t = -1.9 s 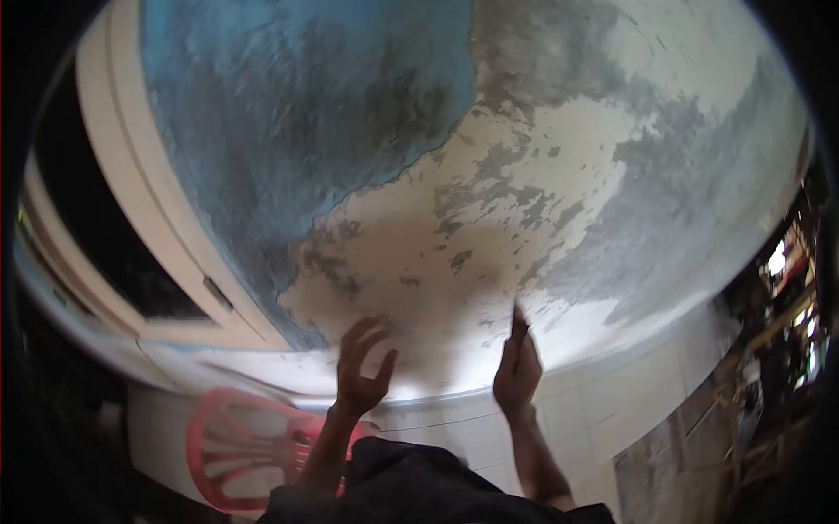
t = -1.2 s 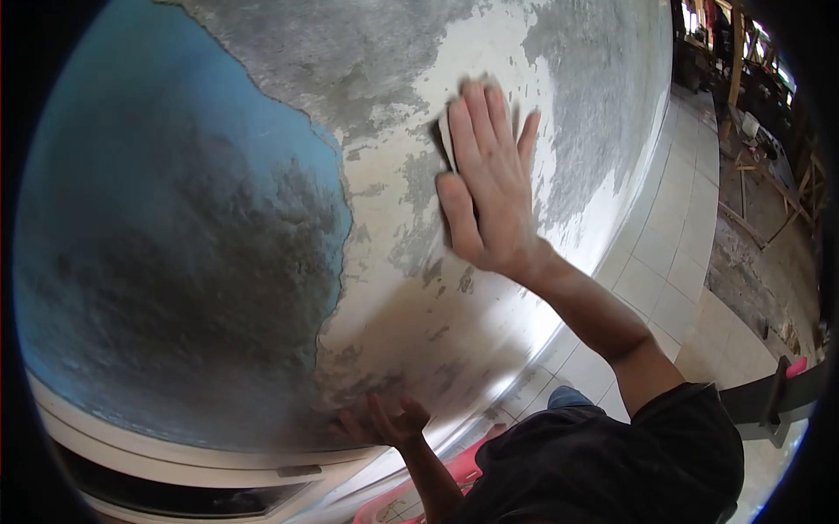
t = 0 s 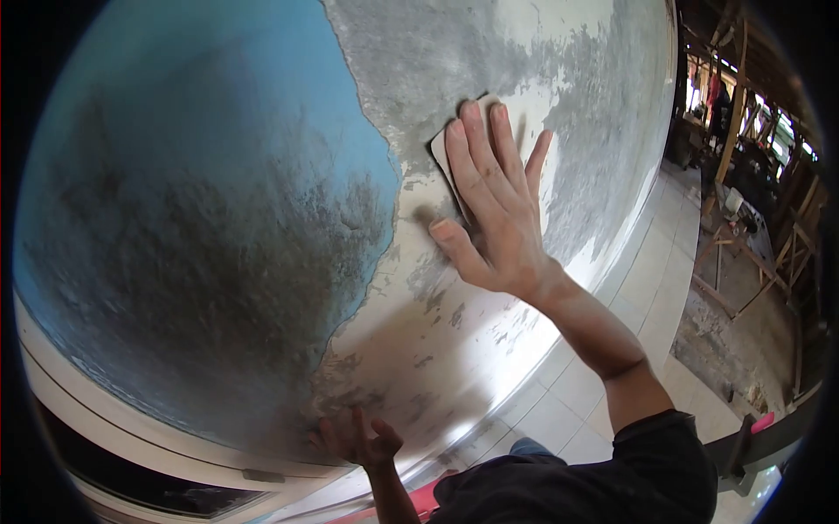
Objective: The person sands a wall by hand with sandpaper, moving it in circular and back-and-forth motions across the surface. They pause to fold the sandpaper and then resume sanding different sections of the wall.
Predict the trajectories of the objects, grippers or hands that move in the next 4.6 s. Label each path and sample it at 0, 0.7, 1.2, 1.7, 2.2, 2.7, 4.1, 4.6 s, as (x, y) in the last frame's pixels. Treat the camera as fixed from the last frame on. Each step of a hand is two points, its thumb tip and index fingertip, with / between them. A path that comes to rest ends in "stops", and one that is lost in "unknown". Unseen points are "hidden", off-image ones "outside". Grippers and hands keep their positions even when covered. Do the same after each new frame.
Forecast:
folded sandpaper sheet: (464, 151) (461, 182) (458, 204) (442, 253) (458, 200) (465, 215) (462, 182) (464, 216)
right hand: (429, 224)/(456, 124) (423, 243)/(456, 146) (409, 270)/(451, 167) (406, 314)/(430, 233) (416, 257)/(444, 167) (424, 269)/(462, 177) (418, 258)/(449, 165) (451, 260)/(451, 185)

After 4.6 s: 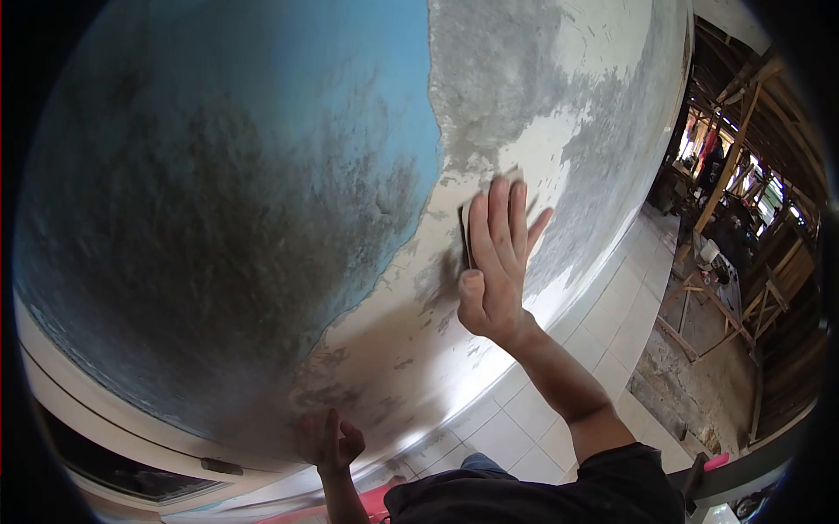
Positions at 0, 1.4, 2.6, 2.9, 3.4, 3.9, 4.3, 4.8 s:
folded sandpaper sheet: (484, 223) (503, 188) (510, 191) (510, 182) (504, 175) (492, 224) (499, 178) (504, 179)
right hand: (463, 265)/(476, 191) (466, 207)/(581, 141) (478, 211)/(595, 143) (480, 209)/(603, 125) (477, 202)/(602, 102) (471, 252)/(583, 166) (469, 212)/(604, 147) (471, 207)/(596, 126)

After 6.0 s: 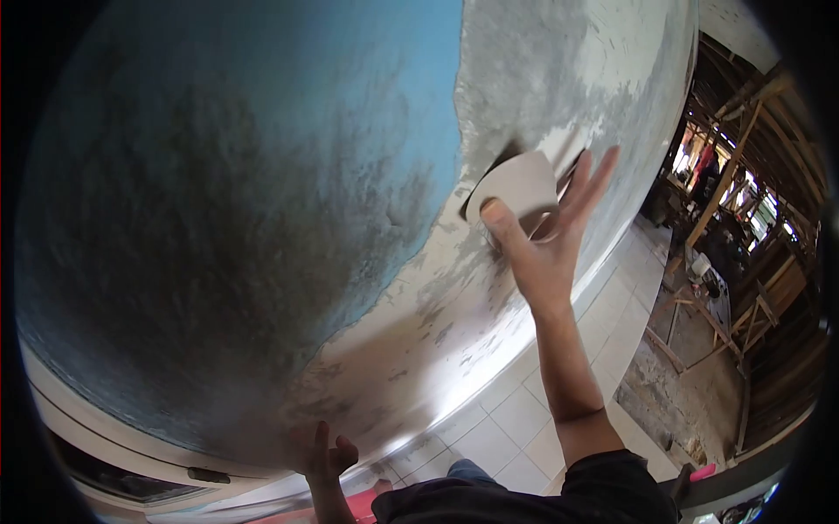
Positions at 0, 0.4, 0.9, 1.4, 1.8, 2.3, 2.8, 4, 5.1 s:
folded sandpaper sheet: (515, 190) (516, 163) (520, 189) (521, 180) (522, 172) (526, 178) (521, 166) (460, 390) (517, 453)
left hand: (337, 438)/(320, 422) (336, 437)/(319, 422) (337, 437)/(320, 420) (336, 437)/(320, 421) (337, 437)/(320, 421) (335, 436)/(319, 421) (335, 435)/(320, 421) (402, 470)/(384, 454) (512, 451)/(503, 436)
right hand: (481, 210)/(619, 155) (487, 188)/(630, 143) (486, 209)/(616, 166) unknown

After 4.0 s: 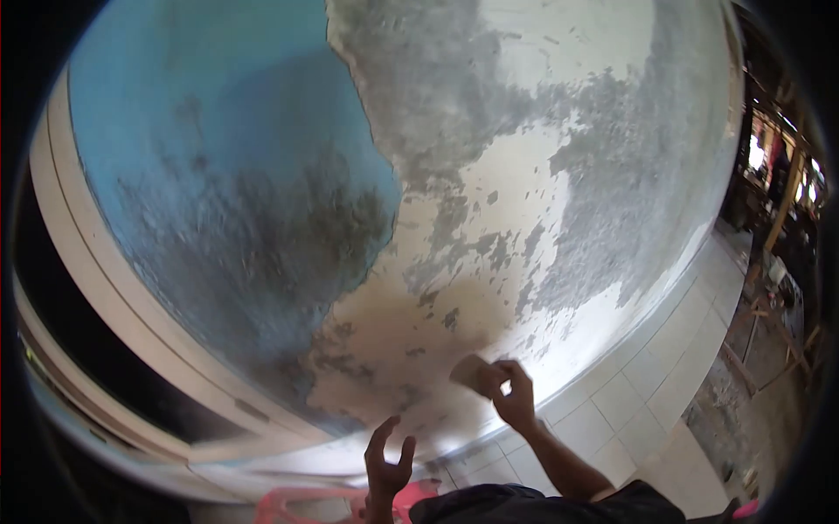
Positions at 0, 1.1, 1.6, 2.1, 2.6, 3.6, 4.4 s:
folded sandpaper sheet: (475, 375) (528, 449) (537, 356) (468, 218) (456, 205) (462, 223) (466, 212)
left hand: (411, 438)/(399, 421) (523, 445)/(519, 430) (405, 401)/(402, 389) (330, 398)/(315, 378) (323, 414)/(315, 386) stops
right hand: (489, 376)/(495, 366) (540, 457)/(530, 441) (537, 368)/(535, 338) (452, 249)/(444, 219) (436, 234)/(425, 214) (441, 252)/(432, 229) (439, 247)/(437, 218)

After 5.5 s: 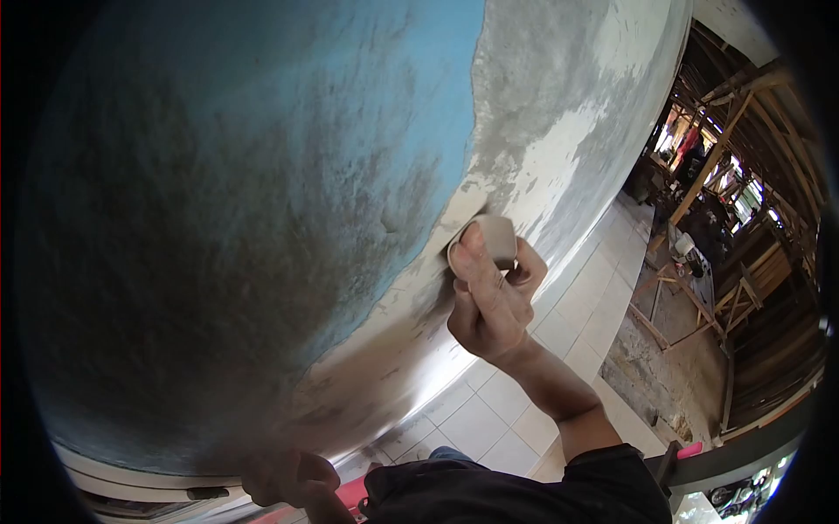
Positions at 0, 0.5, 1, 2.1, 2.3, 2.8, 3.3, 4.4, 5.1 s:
folded sandpaper sheet: (488, 244) (504, 216) (508, 205) (504, 234) (511, 190) (519, 199) (511, 205) (488, 192) (503, 172)
right hand: (453, 269)/(451, 242) (470, 258)/(466, 220) (470, 243)/(459, 226) (471, 262)/(463, 248) (469, 239)/(466, 214) (486, 235)/(472, 216) (489, 241)/(472, 218) (476, 242)/(462, 216) (482, 224)/(476, 199)

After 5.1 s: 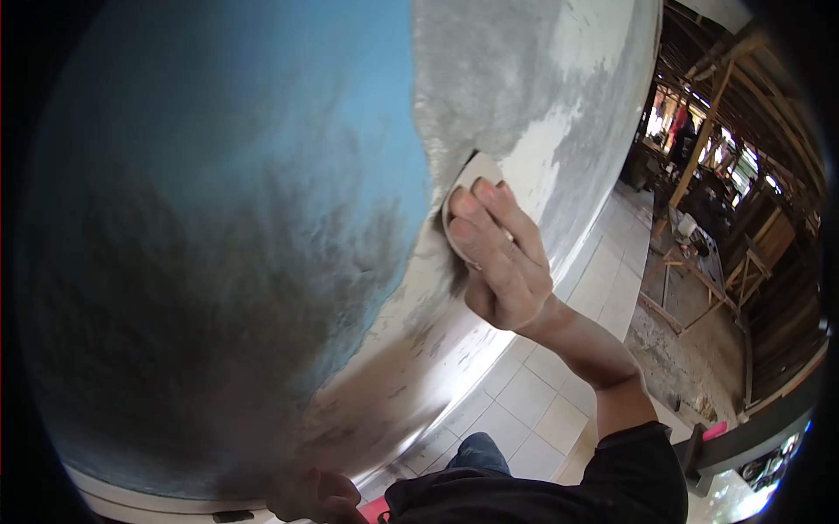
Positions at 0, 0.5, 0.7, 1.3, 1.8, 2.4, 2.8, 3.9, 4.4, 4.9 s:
folded sandpaper sheet: (473, 194) (472, 230) (476, 202) (464, 205) (477, 227) (485, 224) (485, 223) (500, 165) (463, 226) (469, 258)
left hand: (320, 505)/(293, 474) (329, 510)/(306, 474) (308, 505)/(300, 470) (310, 504)/(298, 468) (323, 504)/(301, 474) (335, 504)/(307, 471) (340, 503)/(310, 468) (338, 495)/(311, 462) (340, 490)/(312, 460) (331, 481)/(314, 461)
right hand: (460, 245)/(448, 224) (452, 266)/(453, 246) (457, 254)/(460, 226) (439, 252)/(444, 231) (458, 256)/(448, 234) (469, 255)/(458, 227) (469, 250)/(458, 223) (485, 219)/(480, 178) (458, 275)/(444, 245) (470, 293)/(457, 273)

